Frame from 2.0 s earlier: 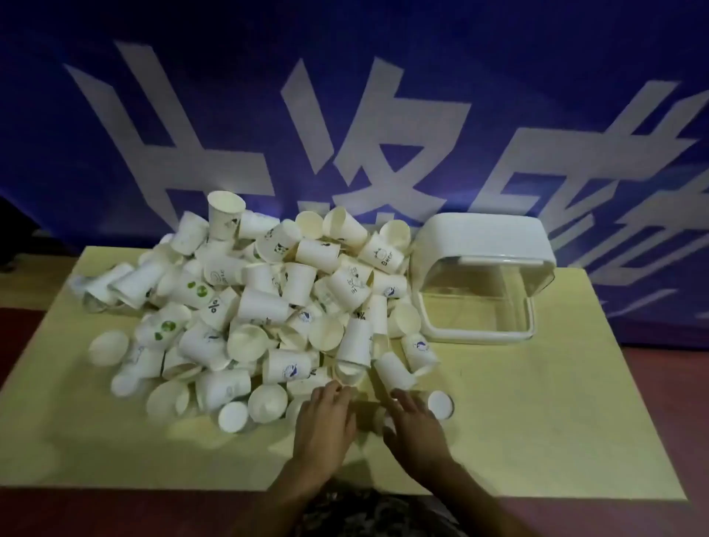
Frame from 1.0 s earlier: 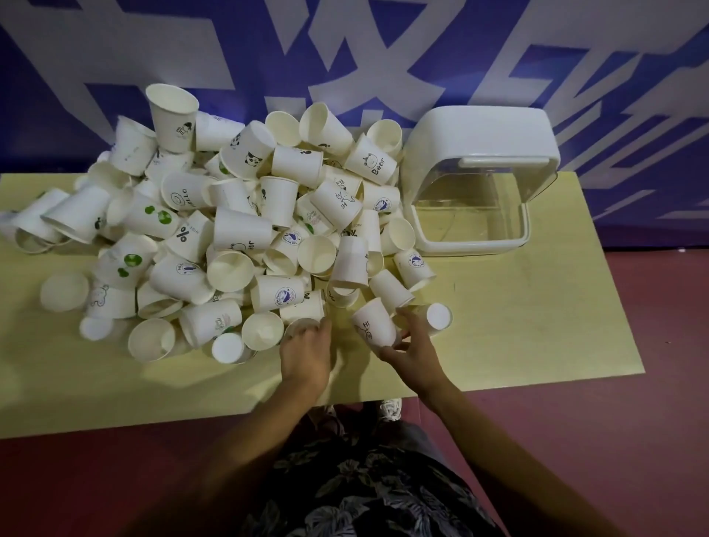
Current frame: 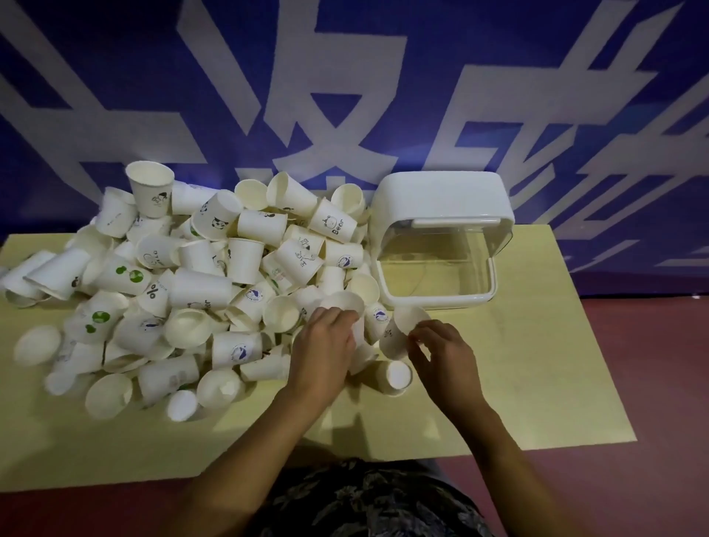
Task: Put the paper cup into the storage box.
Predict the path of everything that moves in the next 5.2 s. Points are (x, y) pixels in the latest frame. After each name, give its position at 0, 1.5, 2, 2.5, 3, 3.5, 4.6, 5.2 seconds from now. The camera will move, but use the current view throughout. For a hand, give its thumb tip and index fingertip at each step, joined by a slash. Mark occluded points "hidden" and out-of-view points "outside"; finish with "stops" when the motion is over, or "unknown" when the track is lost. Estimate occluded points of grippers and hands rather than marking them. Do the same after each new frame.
white paper cup: (345, 314) (438, 280) (438, 280) (438, 280) (438, 280) (438, 280) hidden hidden
white paper cup with Hi print: (403, 331) (476, 276) (476, 276) (476, 276) (476, 276) (476, 276) hidden hidden
white paper cup with small dark print: (315, 317) (315, 317) (319, 319) (345, 312) (387, 284) (431, 258) (441, 277) (441, 277)
white paper cup with black picture: (393, 376) (393, 376) (394, 373) (409, 313) (429, 282) (498, 268) (478, 273) (478, 273)
left hand: (344, 336)/(354, 319) (360, 324)/(365, 331) (330, 329)/(332, 334) (340, 322)/(336, 334) (398, 289)/(396, 299) (446, 266)/(445, 269) (398, 329)/(396, 324) (365, 351)/(357, 335)
right hand: (410, 347)/(412, 344) (421, 394)/(402, 358) (404, 392)/(399, 359) (414, 342)/(434, 324) (426, 312)/(457, 262) (497, 280)/(497, 280) (449, 319)/(442, 310) (406, 331)/(397, 322)

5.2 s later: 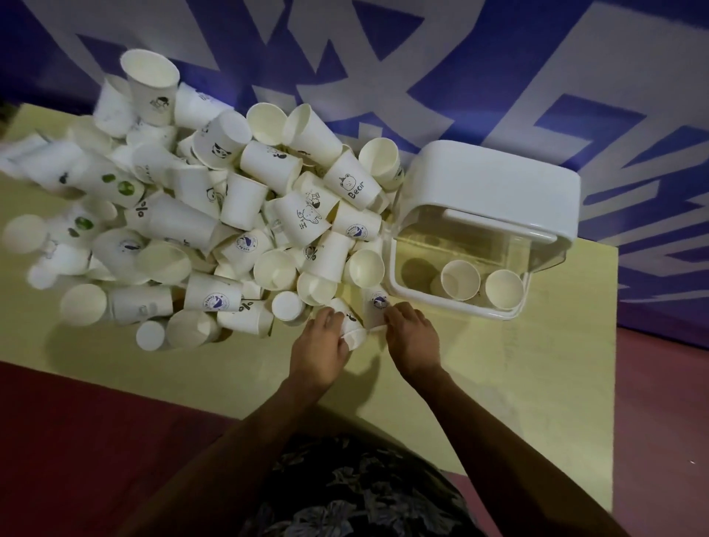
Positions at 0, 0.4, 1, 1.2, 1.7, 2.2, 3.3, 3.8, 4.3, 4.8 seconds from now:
white paper cup: (347, 326) (349, 348) (342, 344) (345, 336) (445, 285) (455, 276) stops
paper cup with blue round logo: (377, 307) (373, 306) (387, 334) (385, 345) (511, 311) (514, 293) (503, 290) stops
white paper cup with small blue print: (289, 307) (289, 307) (289, 307) (289, 307) (289, 307) (289, 307) (289, 309) (292, 306) (306, 282) (436, 306)
white paper cup: (366, 267) (366, 267) (366, 267) (366, 267) (366, 267) (366, 267) (366, 267) (365, 275) (385, 291) (489, 268)
left hand: (343, 339)/(341, 318) (331, 333)/(333, 323) (355, 360)/(356, 349) (357, 350)/(360, 338) (450, 309)/(453, 298) (472, 290)/(472, 288) (299, 317)/(278, 301) (302, 316)/(282, 294) (319, 285)/(307, 261) (442, 323)/(430, 273)
right hand: (395, 330)/(389, 316) (383, 327)/(386, 313) (407, 371)/(402, 343) (395, 378)/(390, 370) (507, 334)/(508, 328) (517, 318)/(508, 310) (369, 304)/(374, 282) (363, 301)/(358, 295) (387, 312)/(385, 305) (482, 294)/(480, 290)

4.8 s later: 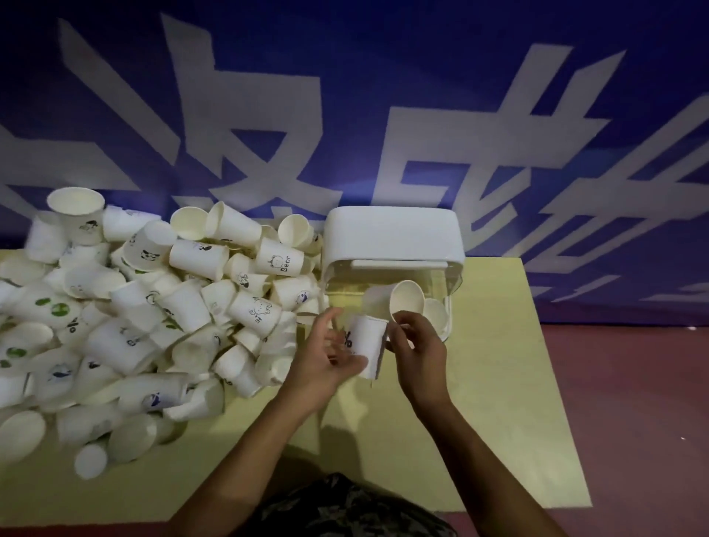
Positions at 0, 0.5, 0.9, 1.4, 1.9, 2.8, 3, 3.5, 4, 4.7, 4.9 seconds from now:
white paper cup with small blue print: (364, 344) (376, 297) (377, 308) (381, 316) (383, 317) (383, 317) (383, 317) (383, 317) (383, 317) hidden hidden
white paper cup: (397, 300) (450, 298) (441, 309) (433, 312) (431, 314) (431, 314) (431, 314) (431, 314) (431, 314) hidden hidden
white paper cup: (237, 370) (237, 370) (237, 370) (237, 370) (237, 370) (249, 404) (256, 415) (261, 441) (273, 375) (379, 294) (379, 303)
paper cup with green print: (275, 370) (275, 370) (275, 370) (275, 370) (275, 370) (288, 382) (292, 386) (306, 397) (326, 383) (445, 308) (442, 307)
left hand: (365, 358)/(347, 316) (378, 313)/(382, 309) (390, 318)/(389, 323) (393, 327)/(395, 322) (275, 374)/(272, 360) (234, 377)/(229, 390) (247, 386)/(247, 397) (274, 416)/(269, 418) (265, 377)/(258, 381) (376, 315)/(374, 317) (380, 318)/(381, 317)
right hand: (394, 323)/(392, 320) (451, 320)/(448, 315) (449, 332)/(443, 332) (438, 334)/(433, 331) (344, 382)/(336, 374) (291, 399)/(286, 401) (293, 401)/(289, 403) (310, 408)/(307, 411) (326, 402)/(324, 401) (453, 332)/(450, 328) (453, 327)/(449, 323)

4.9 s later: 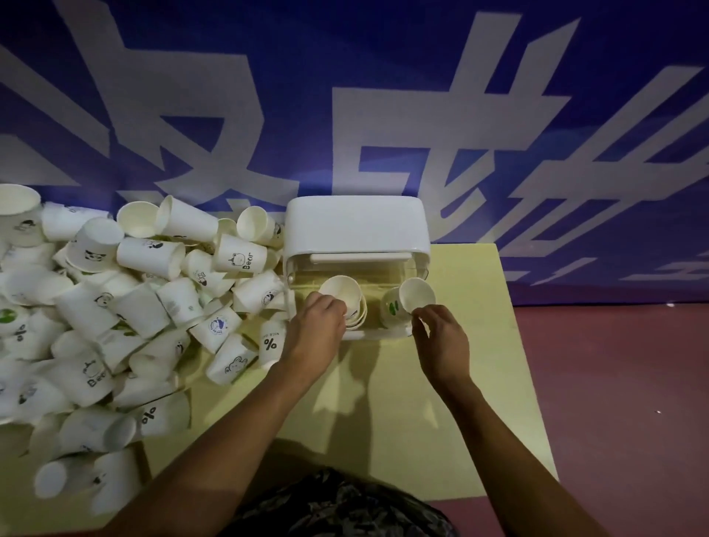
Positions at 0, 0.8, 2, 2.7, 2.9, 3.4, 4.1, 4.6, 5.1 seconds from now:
paper cup with blue round logo: (216, 329) (216, 329) (215, 331) (290, 315) (316, 290) (349, 305) stops
paper cup with percent sign: (273, 341) (273, 341) (268, 344) (343, 313) (396, 295) (402, 303) stops
paper cup with blue whale logo: (96, 430) (96, 430) (96, 430) (96, 430) (96, 430) (96, 430) (96, 430) (98, 439) (117, 434)
paper cup with percent sign: (161, 415) (161, 415) (161, 415) (161, 415) (161, 415) (161, 415) (161, 415) (161, 415) (177, 412)
left hand: (340, 314)/(342, 313) (334, 333)/(336, 325) (233, 356)/(227, 356) (261, 316)/(265, 313) (314, 303)/(318, 300) (356, 315)/(361, 314) (195, 376)/(198, 373) (73, 431)/(54, 433) (92, 429)/(81, 416)
right hand: (417, 320)/(413, 316) (384, 331)/(382, 328) (273, 360)/(273, 352) (361, 328)/(360, 322) (402, 315)/(400, 307) (409, 323)/(398, 325) (279, 363)/(276, 365) (185, 404)/(190, 398) (171, 412)/(170, 419)

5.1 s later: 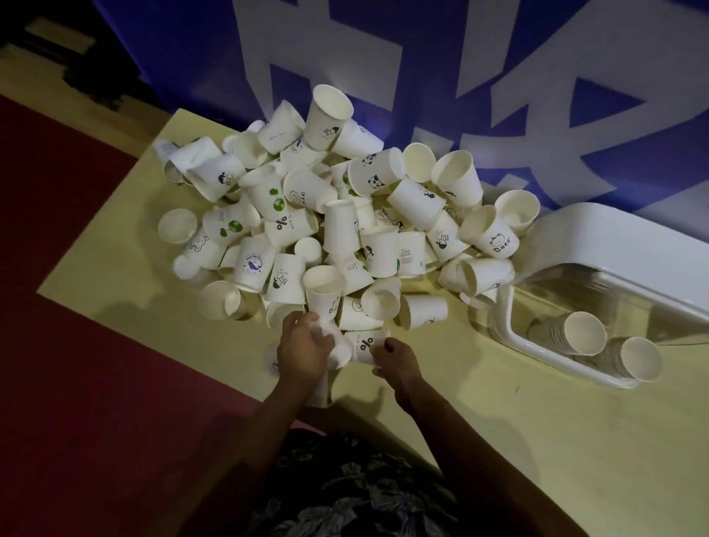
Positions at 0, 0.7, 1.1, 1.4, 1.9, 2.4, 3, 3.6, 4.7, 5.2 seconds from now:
paper cup with blue whale logo: (331, 344) (364, 337) (388, 346) (448, 336) (585, 321) (615, 326) (581, 329) stops
paper cup with percent sign: (367, 347) (407, 362) (436, 360) (501, 361) (707, 386) (661, 362) (643, 359) stops
white paper cup: (381, 299) (381, 299) (381, 299) (381, 299) (381, 299) (381, 299) (381, 299) (381, 299) (427, 299) (556, 314)
paper cup with cartoon animal drawing: (423, 311) (423, 311) (423, 311) (423, 311) (423, 311) (423, 311) (423, 311) (423, 311) (467, 341) (623, 364)
left hand: (326, 333)/(315, 317) (367, 346)/(347, 330) (384, 346)/(373, 330) (436, 331)/(439, 324) (569, 316)/(576, 312) (619, 331)/(610, 345) (606, 345)/(586, 346) (426, 320)/(429, 318) (419, 306)/(418, 316) (558, 328)/(565, 322)
right hand: (376, 348)/(370, 353) (420, 365)/(411, 368) (451, 367)/(442, 370) (522, 370)/(506, 367) (708, 397)/(686, 411) (662, 373)/(645, 380) (639, 370)/(626, 374) (522, 349)/(513, 348) (464, 344)/(469, 331) (616, 385)/(613, 382)

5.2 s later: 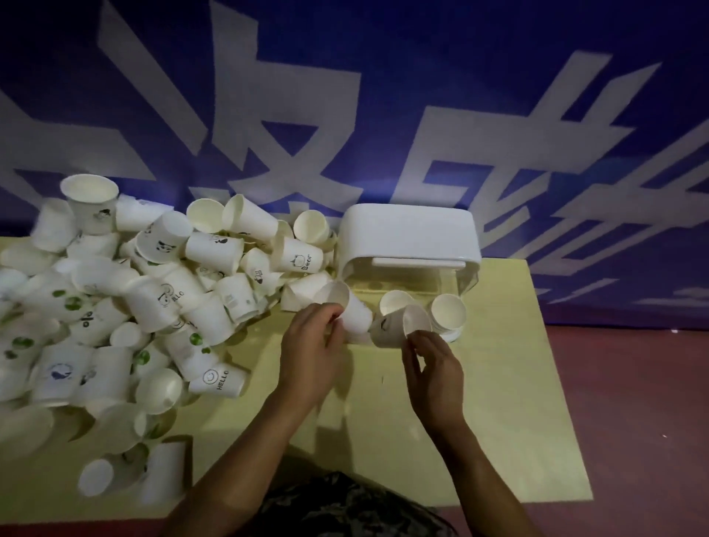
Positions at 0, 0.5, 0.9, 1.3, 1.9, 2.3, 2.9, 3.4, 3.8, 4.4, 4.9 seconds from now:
white paper cup: (345, 307) (400, 302) (403, 299) (399, 305) (399, 307) (399, 307) (399, 307) (399, 307) hidden hidden hidden
paper cup with cartoon animal drawing: (400, 328) (476, 308) (461, 311) (459, 305) (436, 308) (436, 308) (436, 308) (436, 308) hidden hidden hidden
paper cup with faint green print: (237, 297) (237, 297) (237, 297) (237, 297) (237, 297) (234, 298) (236, 308) (365, 293) (404, 295) (403, 300) (404, 294)
paper cup with blue round logo: (308, 290) (308, 290) (308, 290) (308, 290) (308, 290) (303, 291) (314, 299) (453, 301) (475, 307) (458, 305) (459, 302)
left hand: (339, 320)/(343, 312) (407, 321)/(412, 317) (413, 313)/(418, 312) (408, 313)/(408, 306) (232, 308)/(221, 293) (220, 310)/(218, 292) (237, 322)/(241, 315) (366, 314)/(372, 303) (406, 314)/(411, 311) (408, 314)/(412, 312) (294, 318)/(301, 316)
right hand: (407, 346)/(405, 345) (477, 335)/(470, 327) (459, 328)/(447, 330) (452, 332)/(447, 320) (336, 330)/(319, 314) (318, 311)/(296, 287) (312, 319)/(314, 316) (450, 326)/(448, 318) (473, 330)/(467, 319) (455, 322)/(446, 324) (388, 325)/(383, 319)

